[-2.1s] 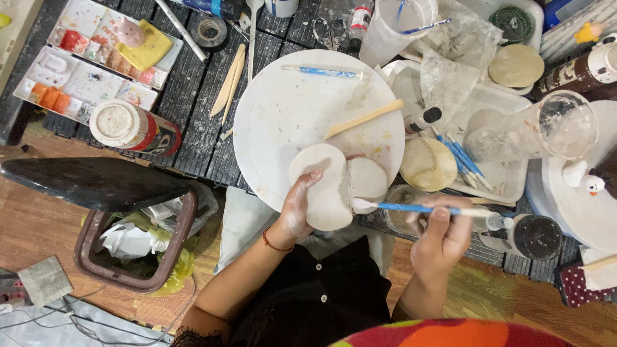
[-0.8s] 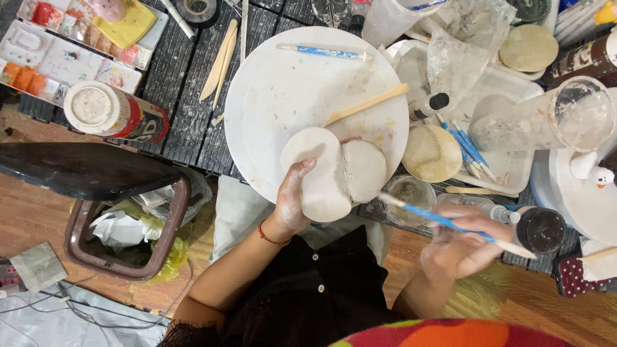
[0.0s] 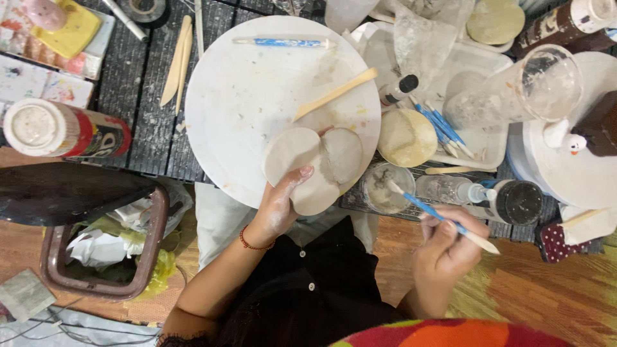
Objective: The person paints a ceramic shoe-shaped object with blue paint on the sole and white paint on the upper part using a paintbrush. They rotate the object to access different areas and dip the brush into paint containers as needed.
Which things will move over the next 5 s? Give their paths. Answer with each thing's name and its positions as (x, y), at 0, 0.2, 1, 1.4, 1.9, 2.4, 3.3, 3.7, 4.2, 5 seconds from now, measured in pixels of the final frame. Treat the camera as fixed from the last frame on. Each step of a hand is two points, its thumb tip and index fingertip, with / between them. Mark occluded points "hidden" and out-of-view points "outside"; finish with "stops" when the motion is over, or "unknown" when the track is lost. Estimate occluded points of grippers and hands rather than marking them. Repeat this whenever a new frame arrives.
white clay shoe-shaped piece: (311, 168) (313, 169) (313, 170) (314, 171) (313, 171) (310, 173) (320, 178) (318, 178) (320, 180) (325, 180)
blue-handled brush tool with white tips: (442, 218) (429, 213) (404, 200) (419, 199) (441, 205) (412, 225) (410, 213) (422, 211) (416, 207) (443, 213)
left hand: (305, 171)/(311, 146) (309, 172)/(314, 144) (310, 173)/(314, 151) (311, 175)/(316, 146) (310, 174)/(312, 148) (288, 167)/(309, 152) (296, 172)/(315, 157) (295, 174)/(323, 151) (297, 175)/(319, 155) (302, 171)/(321, 157)
right hand: (449, 218)/(450, 212) (432, 212)/(433, 207) (399, 199)/(402, 196) (421, 197)/(414, 194) (459, 205)/(446, 204) (426, 230)/(429, 219) (412, 215)/(424, 206) (420, 210)/(434, 203) (416, 207)/(430, 195) (441, 210)/(454, 201)

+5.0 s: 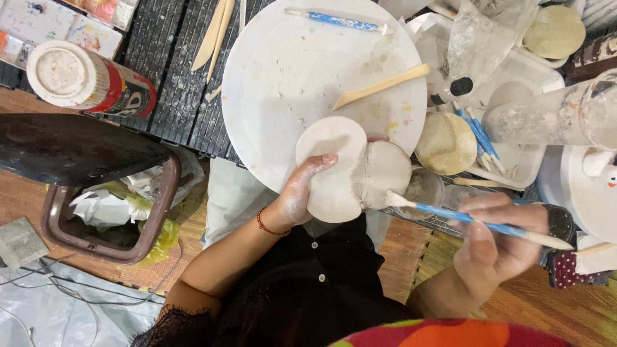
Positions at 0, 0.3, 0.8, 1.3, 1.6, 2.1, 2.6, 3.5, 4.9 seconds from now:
white clay shoe-shaped piece: (351, 169) (353, 172) (353, 172) (355, 175) (355, 175) (354, 176) (355, 175) (354, 173) (329, 165)
blue-handled brush tool with white tips: (477, 222) (450, 219) (477, 224) (445, 213) (456, 219) (454, 237) (450, 221) (497, 250) (379, 247)
left hand: (331, 157)/(348, 144) (333, 159)/(351, 146) (333, 159)/(352, 148) (336, 162)/(355, 151) (338, 163)/(355, 150) (337, 165)/(353, 151) (337, 162)/(357, 152) (335, 166)/(353, 151) (308, 174)/(335, 132)
right hand: (476, 219)/(490, 212) (447, 219)/(461, 213) (476, 223)/(492, 217) (442, 212)/(455, 208) (457, 220)/(472, 212) (450, 233)/(469, 225) (452, 222)/(467, 215) (506, 252)/(525, 247) (382, 261)/(392, 255)

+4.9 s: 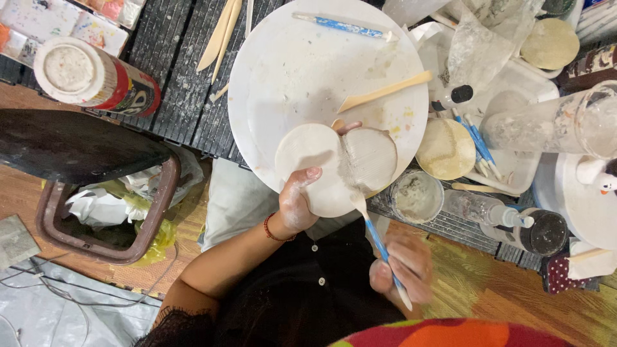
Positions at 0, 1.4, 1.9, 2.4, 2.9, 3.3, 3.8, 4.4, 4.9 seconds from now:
white clay shoe-shaped piece: (335, 167) (349, 171) stops
blue-handled brush tool with white tips: (381, 249) (447, 203) (449, 209) (456, 216) (463, 214) (469, 201) (468, 196) (438, 189) (443, 206)
left hand: (314, 174)/(340, 135) (334, 168)/(365, 137) (333, 169)/(356, 149) (337, 171)/(357, 147) (337, 170)/(355, 148) (341, 168)/(359, 146) (341, 170)/(357, 147) (339, 168)/(359, 151) (337, 167)/(351, 151)
right hand: (384, 262)/(394, 256) (454, 203)/(458, 199) (456, 211)/(460, 209) (465, 212)/(469, 205) (480, 206)/(494, 198) (481, 194)/(481, 202) (481, 184)/(479, 189) (450, 187)/(452, 185) (450, 202)/(461, 200)

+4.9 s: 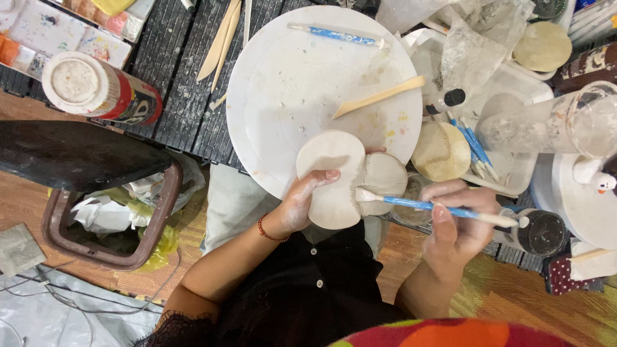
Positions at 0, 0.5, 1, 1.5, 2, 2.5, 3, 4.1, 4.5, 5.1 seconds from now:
white clay shoe-shaped piece: (349, 179) (350, 180) (350, 180) (350, 181) (350, 182) (350, 184) (350, 184) (351, 184) (348, 196) (349, 194)
blue-handled brush tool with white tips: (437, 208) (437, 211) (434, 213) (443, 201) (465, 208) (442, 187) (476, 208) (463, 202) (455, 176) (432, 176)
left hand: (333, 172)/(347, 156) (333, 173)/(351, 156) (332, 173)/(349, 158) (332, 172)/(350, 160) (333, 174)/(350, 162) (332, 174)/(349, 163) (332, 173)/(348, 163) (334, 174)/(351, 164) (324, 191)/(372, 167) (321, 185)/(350, 168)
right hand: (443, 204)/(454, 202) (442, 209)/(453, 209) (437, 210)/(448, 210) (444, 194)/(454, 196) (463, 199)/(472, 203) (452, 184)/(458, 182) (485, 203)/(498, 199) (464, 195)/(477, 197) (479, 178)/(469, 178) (447, 181)/(443, 179)

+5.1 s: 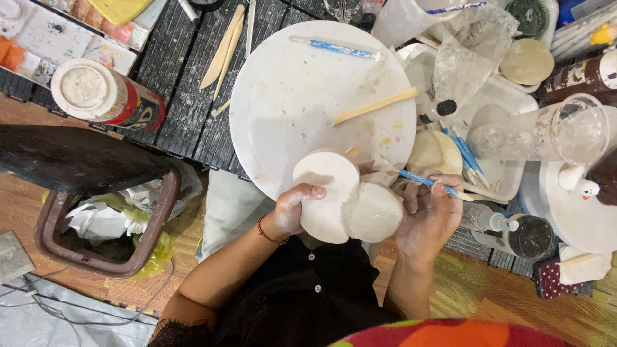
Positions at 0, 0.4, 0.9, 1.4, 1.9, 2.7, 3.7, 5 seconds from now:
blue-handled brush tool with white tips: (426, 181) (425, 182) (428, 186) (430, 193) (437, 197) (426, 183) (437, 194) (434, 191)
left hand: (319, 190)/(347, 173) (318, 194)/(363, 157) (317, 194)/(361, 152) (317, 193)/(345, 172) (315, 197)/(366, 168) (315, 196)/(365, 158) (314, 195)/(341, 175) (310, 199)/(365, 171)
right hand: (441, 186)/(437, 184) (437, 186)/(434, 188) (438, 188)/(437, 190) (442, 198)/(443, 198) (453, 204)/(447, 204) (437, 188)/(433, 185) (448, 196)/(448, 199) (443, 192)/(445, 191)

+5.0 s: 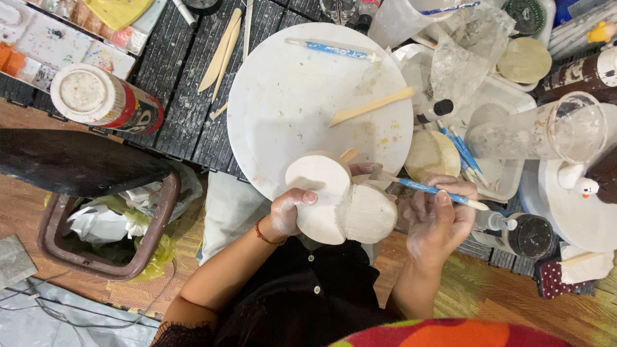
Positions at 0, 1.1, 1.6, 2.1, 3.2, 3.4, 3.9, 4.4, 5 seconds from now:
white clay shoe-shaped piece: (339, 200) (342, 204) (344, 202) (345, 202) (346, 195) stops
blue-handled brush tool with white tips: (434, 191) (442, 216) (439, 217) (433, 217) (455, 221) (445, 221) (456, 227) (451, 216) (461, 205)
left hand: (310, 199)/(365, 172) (317, 205)/(366, 175) (317, 204)/(363, 168) (320, 202)/(358, 155) (324, 182)/(367, 153) (326, 183)/(368, 155) (327, 184)/(369, 168) (330, 183)/(348, 173) (330, 187)/(372, 167)
right hand: (443, 193)/(445, 191) (444, 221)/(466, 217) (437, 217)/(458, 216) (428, 212)/(432, 204) (476, 217)/(472, 220) (464, 219)/(460, 221) (469, 223)/(472, 226) (466, 212)/(469, 215) (488, 203)/(480, 208)

